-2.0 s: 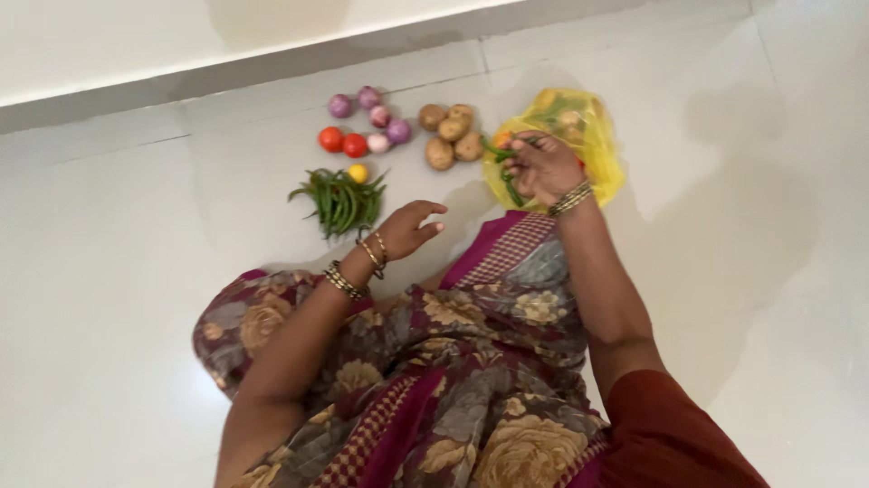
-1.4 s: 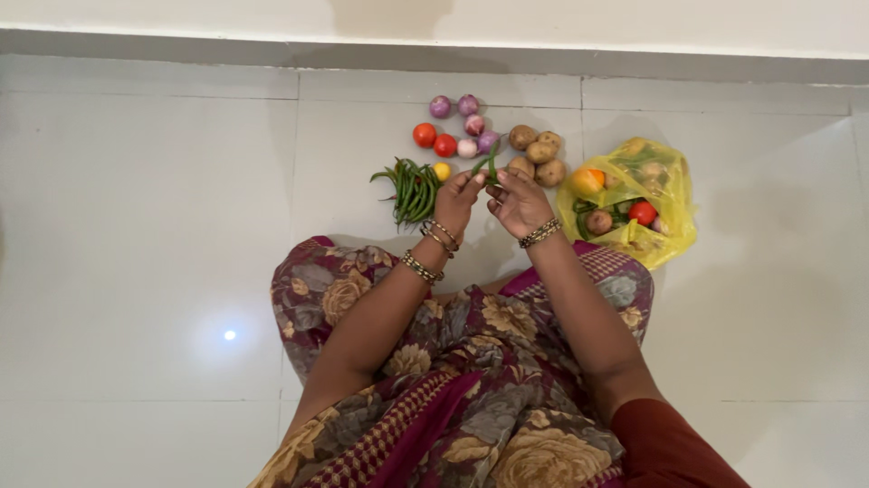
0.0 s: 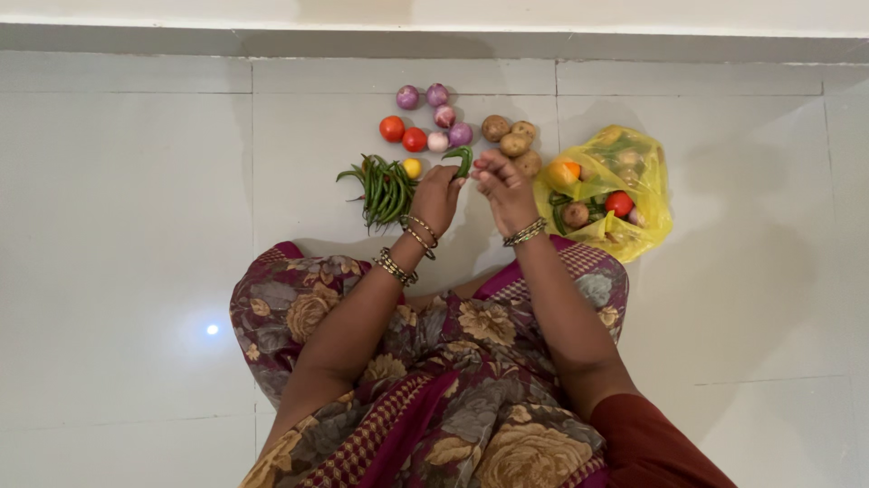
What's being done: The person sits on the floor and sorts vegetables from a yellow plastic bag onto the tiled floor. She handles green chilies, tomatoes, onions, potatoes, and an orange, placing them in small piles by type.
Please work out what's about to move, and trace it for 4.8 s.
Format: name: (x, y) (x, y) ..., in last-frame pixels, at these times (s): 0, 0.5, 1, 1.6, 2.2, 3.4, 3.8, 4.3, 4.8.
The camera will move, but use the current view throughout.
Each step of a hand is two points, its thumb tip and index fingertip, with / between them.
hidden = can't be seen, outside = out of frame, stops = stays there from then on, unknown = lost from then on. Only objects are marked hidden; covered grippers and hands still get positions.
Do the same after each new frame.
bunch of green chilies: (460, 161) (472, 173) (470, 184) (456, 177) (469, 185) (469, 210) (380, 180) hidden hidden
left hand: (462, 181)/(460, 173) (467, 198)/(465, 190) (461, 210)/(463, 201) (450, 198)/(452, 187) (458, 206)/(457, 205) (460, 226)/(464, 222) (391, 201)/(386, 203) (399, 202)/(384, 193) (404, 205)/(386, 194)
right hand: (484, 175)/(484, 158) (475, 173)/(466, 174) (482, 169)/(464, 174) (455, 190)/(446, 183) (496, 151)/(477, 161) (479, 159)/(467, 171) (584, 190)/(603, 186) (576, 198)/(601, 178) (577, 194)/(600, 184)

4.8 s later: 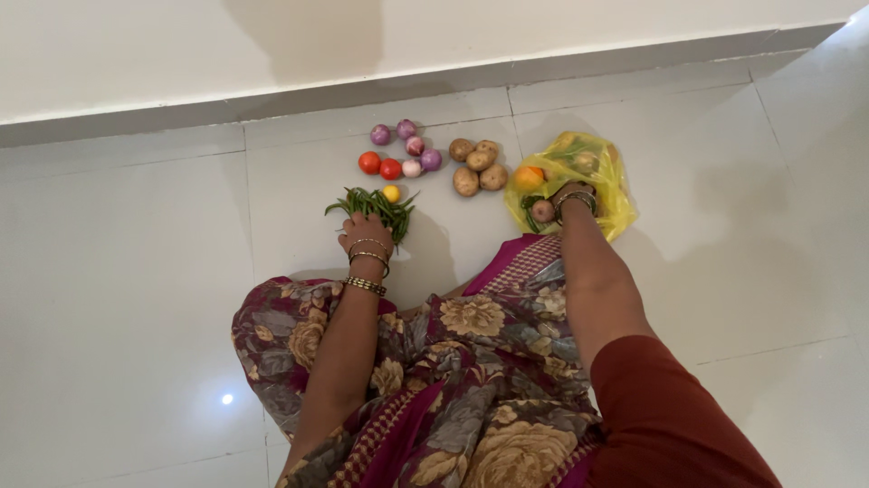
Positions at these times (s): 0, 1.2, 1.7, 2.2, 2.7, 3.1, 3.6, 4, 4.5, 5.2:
bunch of green chilies: hidden hidden (584, 159) (460, 145) (441, 164) (429, 187) (381, 170) (375, 168) (375, 173) (420, 202)
yellow plastic bag: (573, 186) (560, 178) (554, 176) (549, 192) stops
left hand: (389, 230)/(372, 222) (397, 224)/(383, 215) (405, 221)/(395, 214) (418, 176)/(412, 168) (412, 175)/(408, 180) (428, 197)/(434, 202) (388, 185)/(395, 185) (381, 179)/(388, 181) (380, 185)/(388, 186) (424, 216)/(431, 224)
right hand: (550, 200)/(571, 187) (558, 177)/(561, 174) (573, 160)/(574, 153) (464, 139)/(461, 124) (437, 159)/(430, 148) (430, 176)/(421, 171) (422, 268)/(419, 243) (422, 288)/(405, 266) (467, 210)/(472, 210) (421, 205)/(407, 208)

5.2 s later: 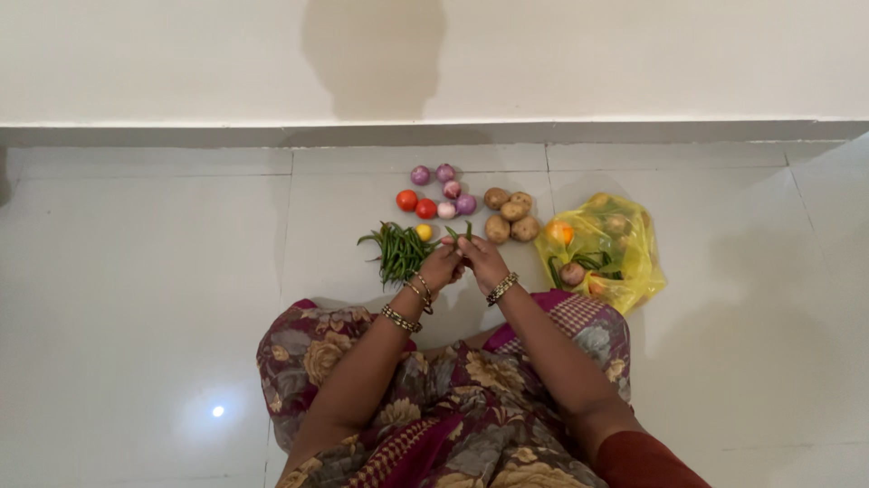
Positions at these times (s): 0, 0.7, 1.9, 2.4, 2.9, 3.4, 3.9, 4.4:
bunch of green chilies: (459, 236) (455, 230) (465, 236) (460, 238) (472, 260) (451, 236) (470, 265) (448, 237)
left hand: (461, 250)/(467, 258) (457, 244)/(461, 249) (468, 253)/(469, 265) (460, 255)/(462, 264) (467, 277)/(462, 273) (450, 256)/(454, 261) (459, 293)/(459, 287) (449, 255)/(453, 258)
right hand: (462, 240)/(447, 241) (458, 241)/(448, 241) (473, 234)/(460, 242) (486, 229)/(485, 224) (476, 231)/(472, 244) (457, 246)/(451, 246) (475, 231)/(471, 249) (455, 247)/(445, 255)

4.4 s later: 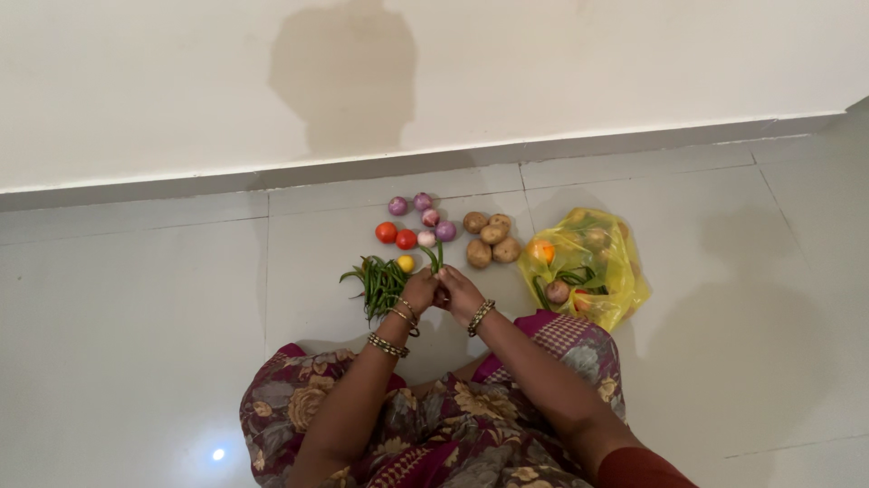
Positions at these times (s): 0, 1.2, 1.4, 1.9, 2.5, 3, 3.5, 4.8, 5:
bunch of green chilies: (434, 258) (458, 285) (457, 275) (411, 269) hidden hidden hidden hidden hidden
orange: (540, 252) (540, 252) (540, 252) (540, 252) (540, 252) (538, 251) (536, 250) (427, 279) (438, 278)
yellow plastic bag: (585, 267) (585, 267) (585, 267) (585, 267) (583, 251) (578, 252) (576, 252) (576, 263) (576, 263)
left hand: (437, 275)/(441, 278) (453, 309)/(451, 304) (449, 304)/(449, 301) (416, 280)/(410, 285) (381, 272)/(375, 279) (394, 269)/(383, 276) (397, 269)/(385, 272) (468, 263)/(468, 249) (468, 263)/(460, 245)
right hand: (441, 267)/(433, 276) (460, 253)/(456, 269) (474, 236)/(461, 249) (513, 249)/(522, 245) (545, 248)/(550, 228) (541, 246)/(530, 225) (542, 259)/(565, 230) (458, 234)/(448, 226) (483, 216)/(465, 212)

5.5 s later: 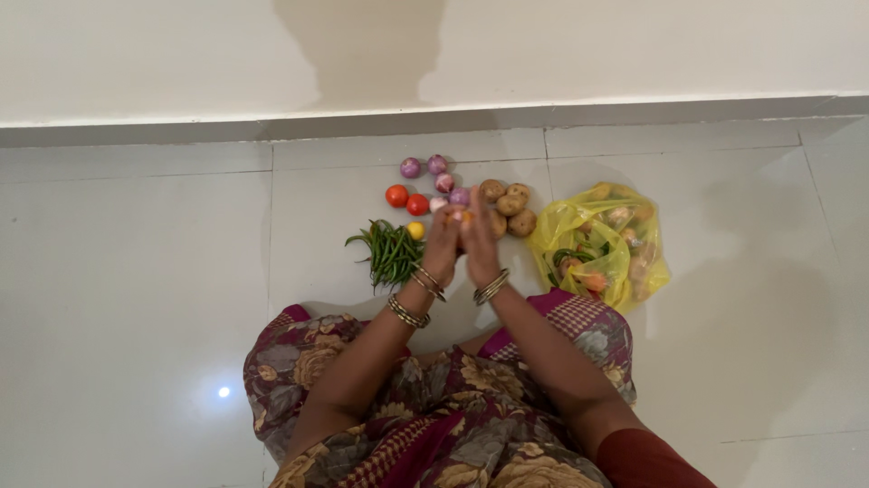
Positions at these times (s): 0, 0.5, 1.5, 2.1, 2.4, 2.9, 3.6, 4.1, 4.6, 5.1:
orange: (463, 221) (452, 215) (440, 218) (485, 238) (445, 211) (482, 242) (480, 239) (444, 210) (488, 248) (439, 213)
left hand: (457, 215)/(464, 212) (446, 208)/(452, 204) (424, 203)/(437, 199) (483, 236)/(478, 218) (429, 202)/(441, 199) (479, 236)/(475, 218) (480, 232)/(484, 220) (426, 205)/(440, 203) (489, 249)/(484, 227) (436, 207)/(435, 198)
right hand: (467, 221)/(476, 191) (457, 233)/(455, 205) (445, 244)/(445, 212) (507, 196)/(492, 189) (448, 242)/(441, 215) (484, 201)/(462, 214) (503, 204)/(495, 187) (444, 244)/(441, 215) (488, 203)/(464, 205) (445, 241)/(455, 203)

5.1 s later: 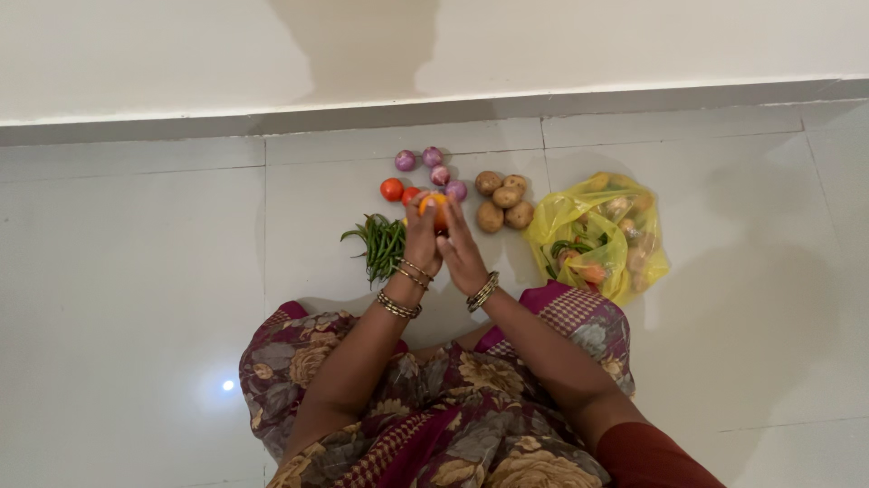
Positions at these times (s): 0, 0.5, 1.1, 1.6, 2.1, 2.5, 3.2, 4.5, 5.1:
orange: (433, 209) (479, 235) (457, 219) (437, 204) (480, 237) (429, 206) (469, 223) (443, 212) (466, 222)
left hand: (430, 203)/(429, 193) (474, 232)/(467, 215) (452, 214)/(461, 204) (427, 203)/(433, 190) (483, 240)/(478, 217) (426, 201)/(424, 191) (464, 220)/(465, 207) (439, 207)/(437, 194) (464, 219)/(463, 204)
right hand: (439, 237)/(449, 198) (509, 192)/(506, 177) (463, 211)/(456, 195) (443, 233)/(438, 205) (481, 199)/(457, 201) (440, 238)/(451, 199) (488, 204)/(483, 183) (454, 230)/(468, 198) (481, 204)/(478, 181)

